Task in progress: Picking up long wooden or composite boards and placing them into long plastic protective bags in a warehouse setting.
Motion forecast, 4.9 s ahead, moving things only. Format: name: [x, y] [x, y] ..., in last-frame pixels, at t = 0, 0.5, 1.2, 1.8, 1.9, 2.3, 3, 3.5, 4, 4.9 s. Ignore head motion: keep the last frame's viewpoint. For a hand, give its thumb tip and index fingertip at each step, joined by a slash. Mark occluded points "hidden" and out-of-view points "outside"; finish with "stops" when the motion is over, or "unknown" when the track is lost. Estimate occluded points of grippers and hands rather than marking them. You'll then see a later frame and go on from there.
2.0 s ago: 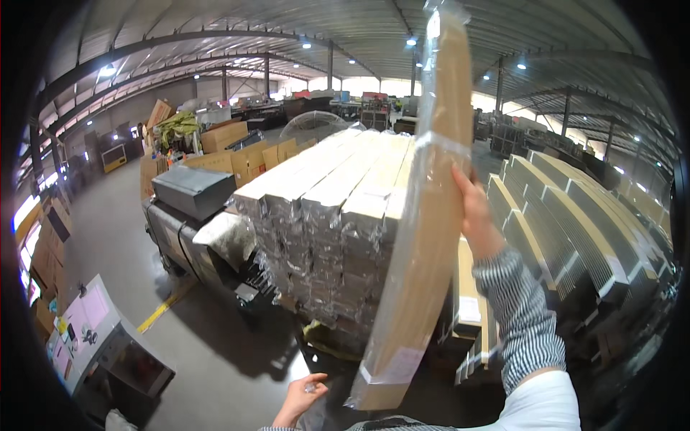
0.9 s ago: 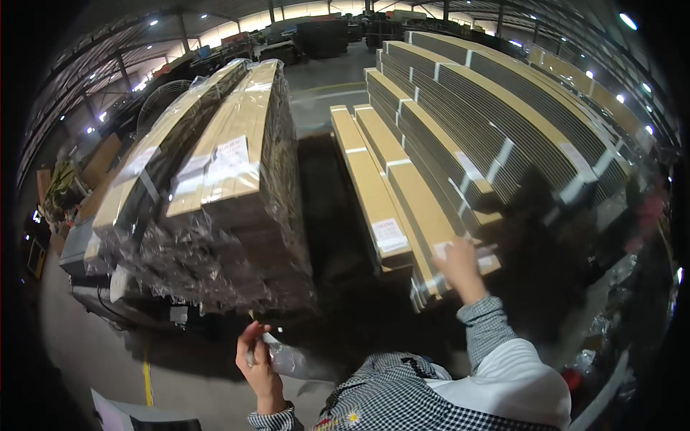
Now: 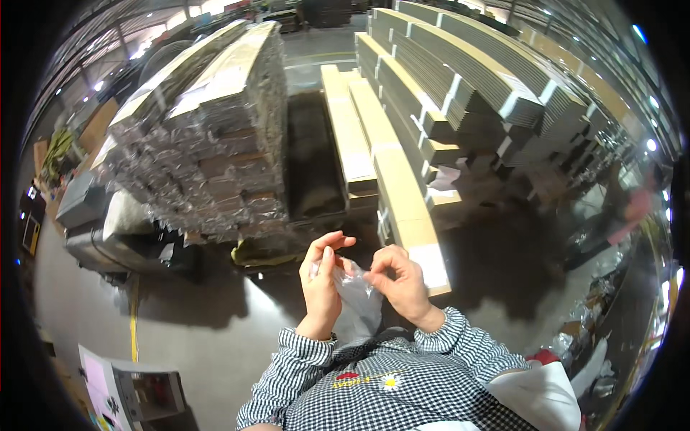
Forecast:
long bundle of wooden boards: [397, 183] [397, 183] [403, 177] [386, 158] [383, 160] [390, 138] [388, 268] [409, 240] [299, 79] [202, 62]
bunch of long clear plastic bags: [356, 304] [403, 309] [399, 293] [331, 278] [335, 283] [336, 297] [369, 281] [305, 310] [197, 279] [177, 198]
left hand: [327, 248]/[334, 235] [389, 278]/[390, 291] [421, 296]/[424, 297] [396, 249]/[394, 250] [395, 247]/[401, 252] [389, 275]/[385, 273] [375, 275]/[372, 258] [260, 269]/[273, 183] [155, 244]/[157, 238] [142, 186]/[122, 177]
right hand: [369, 278]/[377, 269] [446, 278]/[442, 297] [462, 283]/[460, 283] [438, 245]/[434, 245] [438, 244]/[430, 248] [428, 243]/[418, 244] [417, 254]/[411, 249] [330, 295]/[330, 281] [310, 21]/[302, 25] [274, 32]/[273, 34]

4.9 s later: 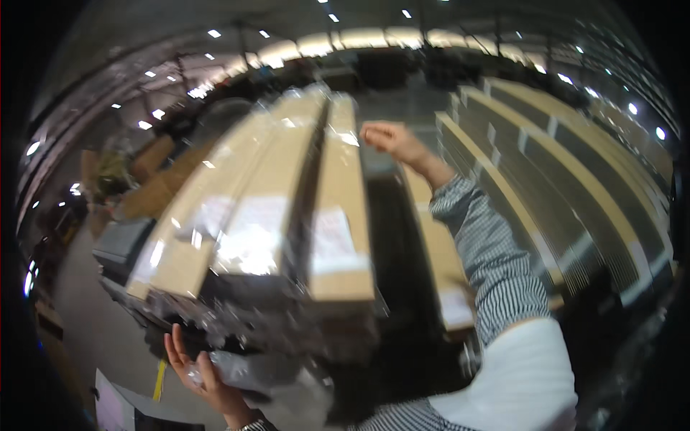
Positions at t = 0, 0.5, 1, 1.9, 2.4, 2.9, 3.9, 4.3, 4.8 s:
long bundle of wooden boards: [437, 248] [438, 258] [457, 339] [457, 339] [463, 317] [450, 305] [487, 328] outside outside
bunch of long clear plastic bags: [253, 374] outside outside [397, 430] [411, 423] [401, 409] outside outside hidden
left hand: [202, 356]/[170, 333] outside/[291, 416] outside outside [436, 407]/[435, 404] [434, 390]/[437, 392] [424, 425]/[420, 411] outside/[411, 414] unknown
right hand: [369, 137]/[365, 137] [438, 324]/[447, 303] outside [481, 427]/[480, 426] [482, 394]/[482, 392] [472, 383]/[467, 385] [466, 409]/[463, 403] [453, 410]/[454, 408] outside

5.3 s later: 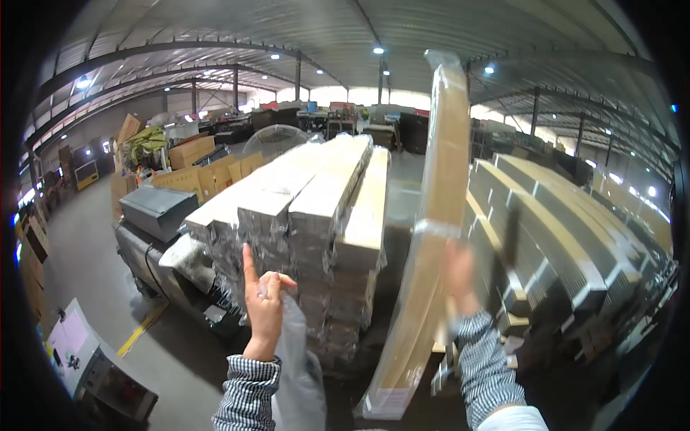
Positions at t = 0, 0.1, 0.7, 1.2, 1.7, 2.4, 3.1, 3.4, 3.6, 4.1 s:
long bundle of wooden boards: [434, 242] [419, 243] [341, 174] stops
long bundle of wooden boards: [452, 305] [452, 305] [452, 305] [460, 305] [478, 358] [478, 358] [470, 353] [464, 345] [462, 337] [456, 344]
bunch of long clear plastic bags: [296, 372] [287, 361] [342, 367] outside outside outside outside outside [425, 427] [428, 416]
left hand: [276, 275]/[249, 248] [272, 264]/[250, 236] [339, 349]/[336, 335] [373, 400]/[373, 382] [432, 408]/[435, 395] outside outside [433, 419]/[436, 416] [433, 409]/[434, 406] [426, 401]/[432, 403]
right hand: [447, 244]/[444, 238] [441, 188]/[433, 188] [417, 291]/[421, 280] [447, 376]/[464, 358] [444, 430]/[447, 425] outside [476, 427]/[474, 426] [470, 425]/[470, 423] [477, 403]/[477, 400] [467, 395]/[464, 404]

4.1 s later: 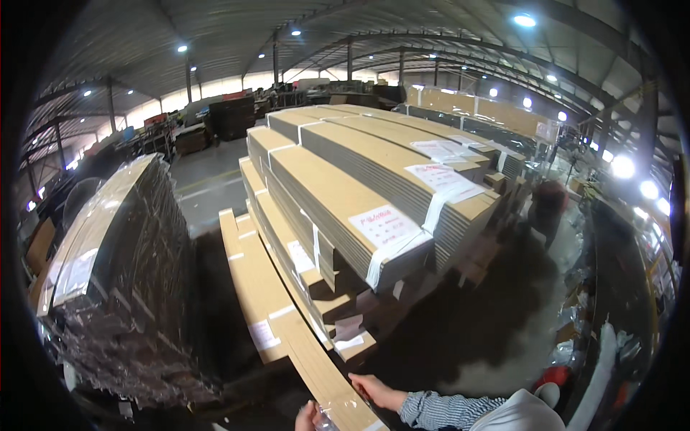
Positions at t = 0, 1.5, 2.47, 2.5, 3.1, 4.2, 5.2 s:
long bundle of wooden boards: [296, 339] [305, 427] [58, 324] [68, 315] hidden hidden [49, 265]
long bundle of wooden boards: [245, 286] [245, 286] [245, 286] [245, 285] hidden [234, 280] [230, 369]
bunch of long clear plastic bags: [327, 416] outside outside outside hidden [125, 414] outside
left hand: [313, 404]/[322, 400] outside outside outside unknown
right hand: [351, 379]/[355, 390] [312, 403]/[307, 391] [72, 338]/[62, 307] [70, 315]/[60, 283] [137, 223]/[138, 217] [263, 346]/[266, 327] outside

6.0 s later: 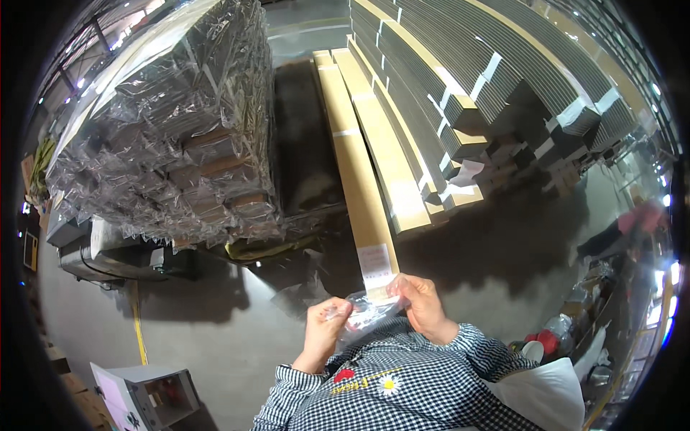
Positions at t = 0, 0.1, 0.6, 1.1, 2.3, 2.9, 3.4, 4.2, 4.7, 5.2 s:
long bundle of wooden boards: [358, 183] [358, 183] [358, 183] [360, 175] [351, 163] [360, 112] [346, 299] [304, 161] [289, 132] [285, 156]
bunch of long clear plastic bags: [367, 318] [368, 324] [319, 300] [310, 282] [306, 272] [305, 312] [301, 317] [275, 302] [245, 224] [300, 277]
left hand: [351, 305]/[353, 310] [355, 303]/[362, 308] [357, 321]/[364, 314] [366, 299]/[365, 295] [359, 253]/[362, 254] [345, 287]/[341, 274] [319, 303]/[322, 288] [253, 268]/[251, 249] [251, 249]/[248, 241] [269, 257]/[267, 248]
right hand: [397, 283]/[391, 294] [402, 280]/[398, 299] [412, 307]/[411, 306] [406, 282]/[405, 280] [397, 240]/[391, 242] [380, 260]/[375, 255] [371, 261]/[369, 255] [318, 236]/[329, 220] [296, 165]/[305, 156] [347, 177]/[351, 156]

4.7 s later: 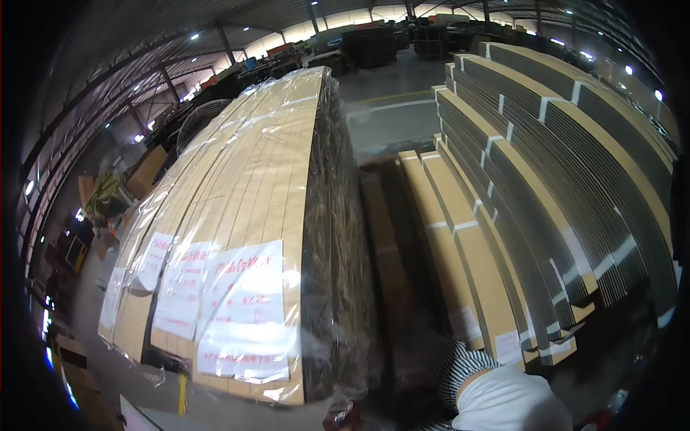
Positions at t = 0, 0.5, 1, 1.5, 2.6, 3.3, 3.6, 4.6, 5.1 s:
long bundle of wooden boards: [384, 253] [380, 283] stops
long bundle of wooden boards: [474, 248] [474, 248] [481, 266] [528, 409] [512, 341] [501, 320] [500, 320] [463, 276] outside
bunch of long clear plastic bags: [350, 388] outside outside outside outside [453, 413] [442, 404] [404, 428] outside
left hand: [356, 413]/[353, 404] [378, 427]/[375, 417] outside outside [494, 427]/[494, 426] [481, 394]/[481, 393] [487, 401]/[486, 401] [445, 419]/[443, 408] outside
right hand: [390, 290]/[401, 281] [454, 329]/[461, 308] [496, 372]/[511, 348] outside [526, 405]/[525, 406] [522, 379]/[522, 377] [525, 384]/[523, 385] [480, 397]/[476, 394] [468, 418]/[463, 415]

